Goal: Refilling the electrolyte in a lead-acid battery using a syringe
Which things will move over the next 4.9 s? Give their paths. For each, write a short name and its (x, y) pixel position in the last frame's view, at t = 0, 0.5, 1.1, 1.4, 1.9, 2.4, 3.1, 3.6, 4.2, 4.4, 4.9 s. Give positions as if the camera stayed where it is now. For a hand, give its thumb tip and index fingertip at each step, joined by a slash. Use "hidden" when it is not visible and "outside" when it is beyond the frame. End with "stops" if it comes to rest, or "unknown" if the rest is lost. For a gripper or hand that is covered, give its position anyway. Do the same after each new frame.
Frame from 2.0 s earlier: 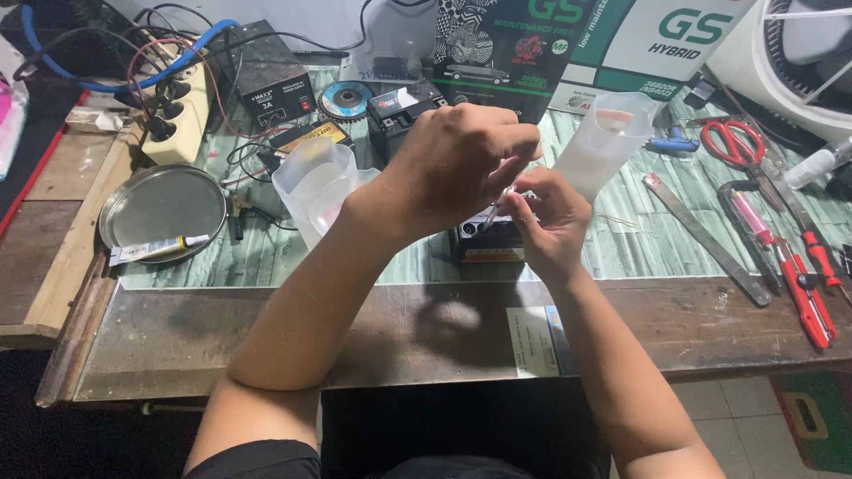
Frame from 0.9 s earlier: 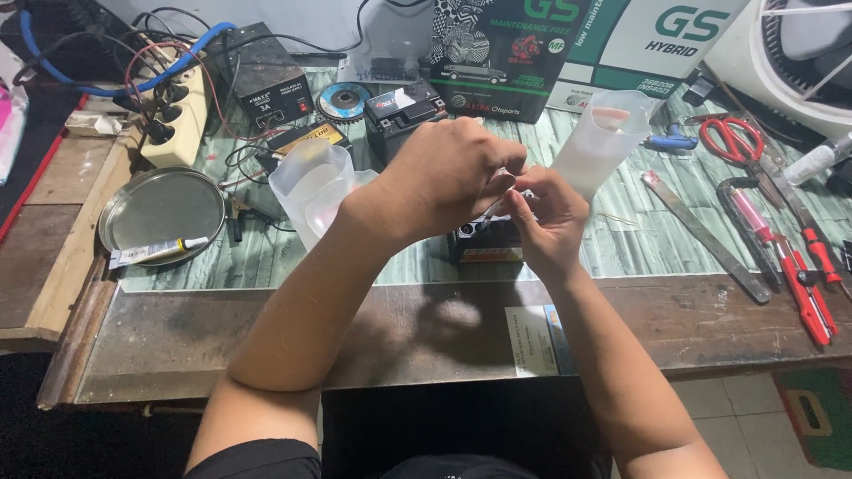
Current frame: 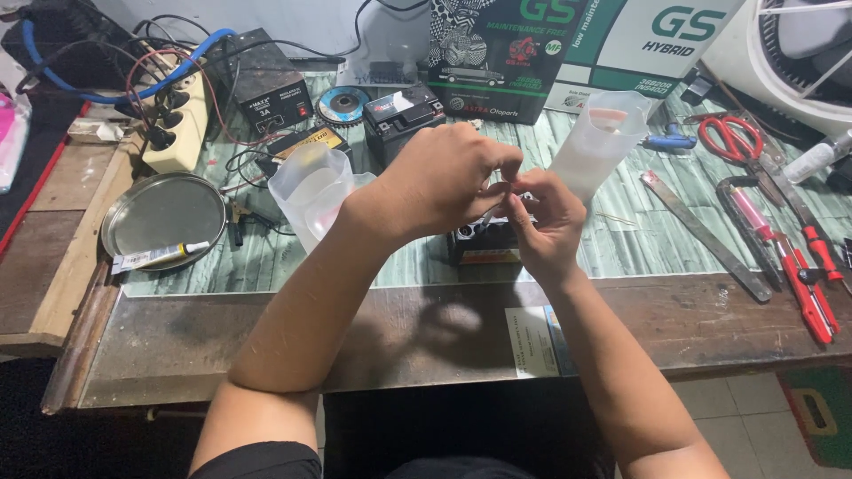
thin clear syringe with white plunger: (498, 206) (513, 186) (357, 123) (359, 107) (339, 115) (323, 139) (327, 142) (333, 147) (336, 147) stops
left hand: (507, 187)/(501, 178) (508, 156)/(501, 137) (370, 135)/(349, 102) (361, 122)/(355, 94) (359, 133)/(339, 99) (330, 142)/(329, 166) (343, 151)/(332, 168) (345, 152)/(334, 169) (348, 154)/(334, 172) (348, 154)/(335, 173) (345, 161)/(343, 170)
right hand: (504, 194)/(507, 188) (509, 183)/(528, 177) (346, 131)/(372, 109) (350, 107)/(377, 96) (338, 103)/(360, 114) (326, 139)/(334, 136) (334, 138)/(342, 138) (337, 125)/(346, 126) (342, 111)/(353, 114) (347, 106)/(355, 110) (352, 92)/(374, 102)

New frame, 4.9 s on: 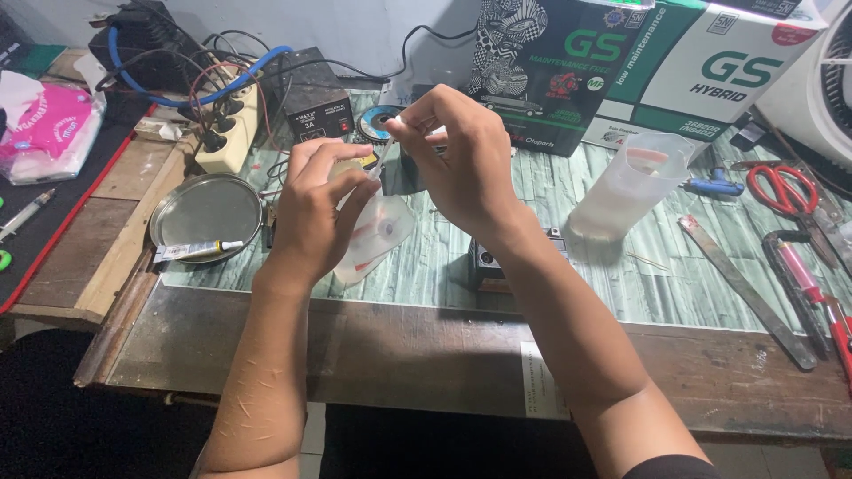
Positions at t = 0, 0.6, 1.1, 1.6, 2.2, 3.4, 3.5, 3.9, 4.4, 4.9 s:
thin clear syringe with white plunger: (374, 170) (373, 173) (401, 177) (593, 199) (566, 200) (565, 198) (566, 198) (568, 199) (565, 199) (560, 221)
left hand: (376, 185)/(374, 190) (373, 183)/(373, 192) (399, 185)/(395, 157) (589, 212)/(608, 167) (569, 225)/(566, 198) (568, 217)/(568, 192) (568, 217)/(568, 193) (573, 221)/(571, 194) (569, 220)/(568, 192) (559, 247)/(545, 232)
right hand: (390, 121)/(409, 131) (395, 121)/(414, 133) (480, 129)/(483, 134) (650, 98)/(676, 103) (600, 135)/(619, 145) (599, 129)/(618, 143) (597, 130)/(620, 143) (599, 129)/(620, 141) (598, 136)/(618, 148) (595, 186)/(600, 193)

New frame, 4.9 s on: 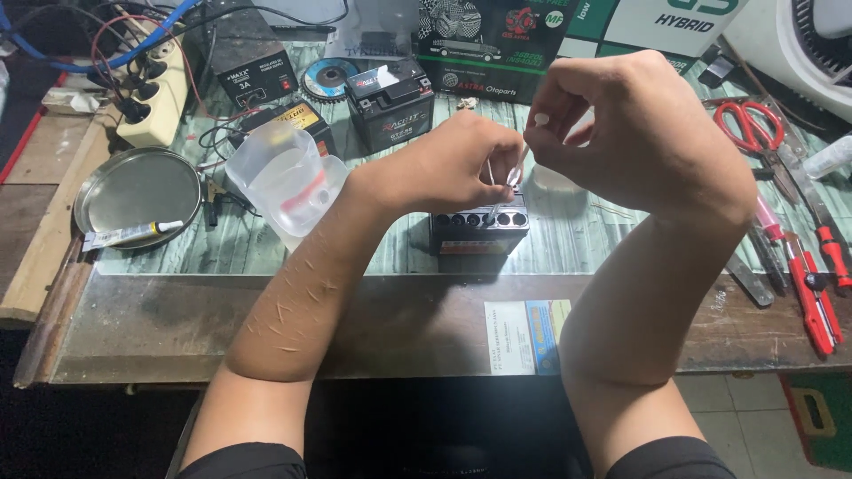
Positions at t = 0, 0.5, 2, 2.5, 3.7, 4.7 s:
thin clear syringe with white plunger: (514, 174) (490, 173) (510, 176) stops
left hand: (516, 203)/(501, 187) (499, 192)/(507, 187) (506, 201)/(490, 210) (506, 202)/(492, 210) (505, 201)/(490, 209) (504, 201)/(497, 205)
right hand: (546, 134)/(551, 141) (488, 131)/(529, 150) (493, 178)/(558, 111) (495, 173)/(548, 108) (493, 175)/(536, 114) (496, 175)/(525, 133)

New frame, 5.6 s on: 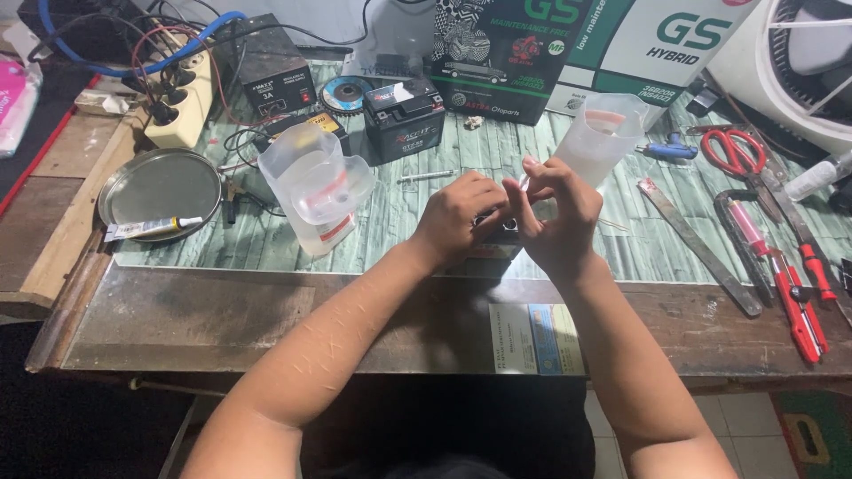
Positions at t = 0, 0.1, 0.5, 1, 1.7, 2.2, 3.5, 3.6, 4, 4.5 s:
thin clear syringe with white plunger: (520, 188) (520, 187) (522, 190) (520, 185) (556, 159) (308, 80) (312, 119) (314, 120) (305, 124) (299, 126)
left hand: (515, 204)/(509, 212) (516, 206)/(509, 213) (516, 206)/(508, 214) (519, 217)/(504, 214) (432, 152)/(443, 159) (312, 111)/(290, 86) (336, 135)/(326, 134) (332, 138)/(321, 139) (323, 149)/(318, 145) (324, 151)/(312, 150)
right hand: (507, 180)/(522, 164) (508, 180)/(521, 168) (507, 182)/(521, 173) (508, 186)/(536, 152) (589, 141)/(633, 119) (275, 71)/(328, 56) (321, 130)/(346, 134) (316, 127)/(345, 137) (299, 127)/(334, 135) (303, 120)/(328, 128)

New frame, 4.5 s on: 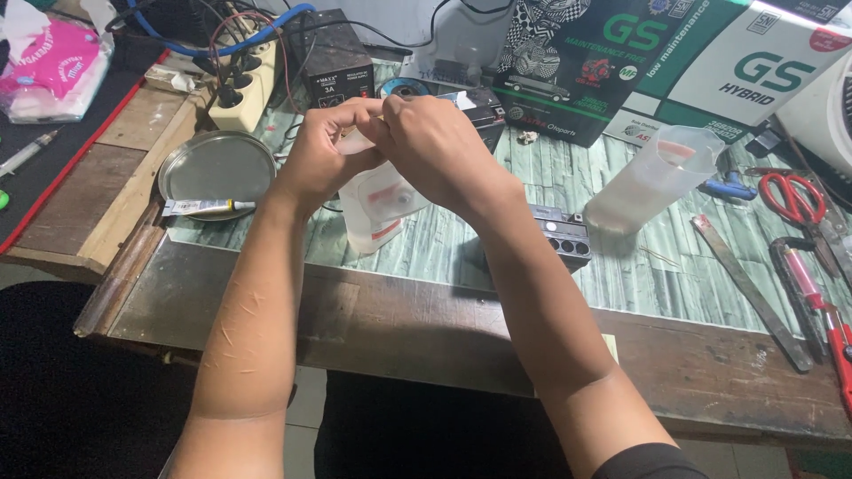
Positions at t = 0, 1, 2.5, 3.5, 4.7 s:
thin clear syringe with white plunger: (375, 125) (381, 133) (388, 139) (392, 141) (584, 103)
left hand: (398, 153)/(387, 151) (391, 150)/(376, 149) (389, 153)/(379, 155) (395, 157)/(386, 159) (577, 112)/(589, 101)
right hand: (380, 120)/(399, 130) (376, 102)/(412, 123) (375, 83)/(415, 101) (382, 86)/(425, 107) (804, 99)/(766, 93)

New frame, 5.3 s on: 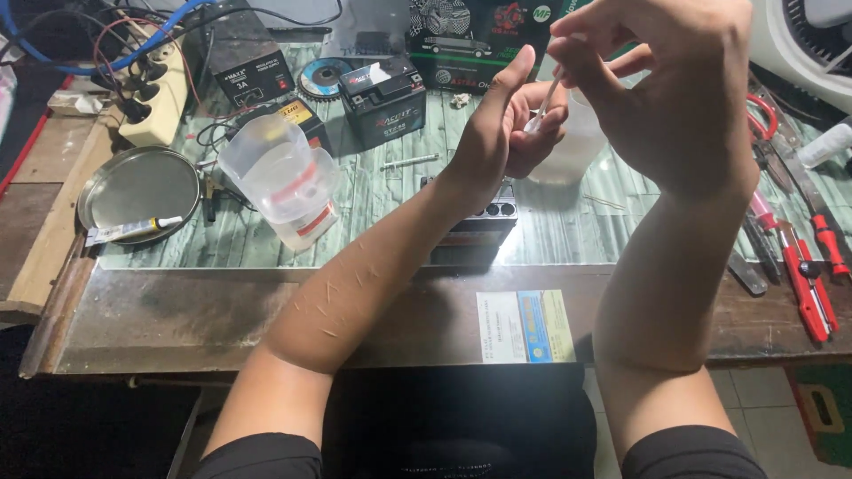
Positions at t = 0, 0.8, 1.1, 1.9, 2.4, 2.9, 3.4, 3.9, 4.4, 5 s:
thin clear syringe with white plunger: (537, 121) (524, 125) (524, 139) (508, 161) (509, 158) (507, 159) (507, 160) (508, 157) (507, 160) (513, 153)
left hand: (530, 48)/(545, 127) (529, 55)/(531, 130) (522, 70)/(537, 152) (546, 173)/(525, 184) (544, 171)/(523, 201) (540, 170)/(520, 210) (534, 168)/(518, 211) (538, 159)/(520, 210) (539, 164)/(518, 212) (530, 168)/(522, 203)
right hand: (553, 29)/(559, 37) (545, 44)/(548, 43) (528, 66)/(539, 73) (500, 116)/(520, 117) (504, 129)/(531, 126) (503, 142)/(520, 137) (502, 130)/(535, 144) (500, 127)/(553, 144) (497, 111)/(557, 145) (464, 166)/(555, 171)

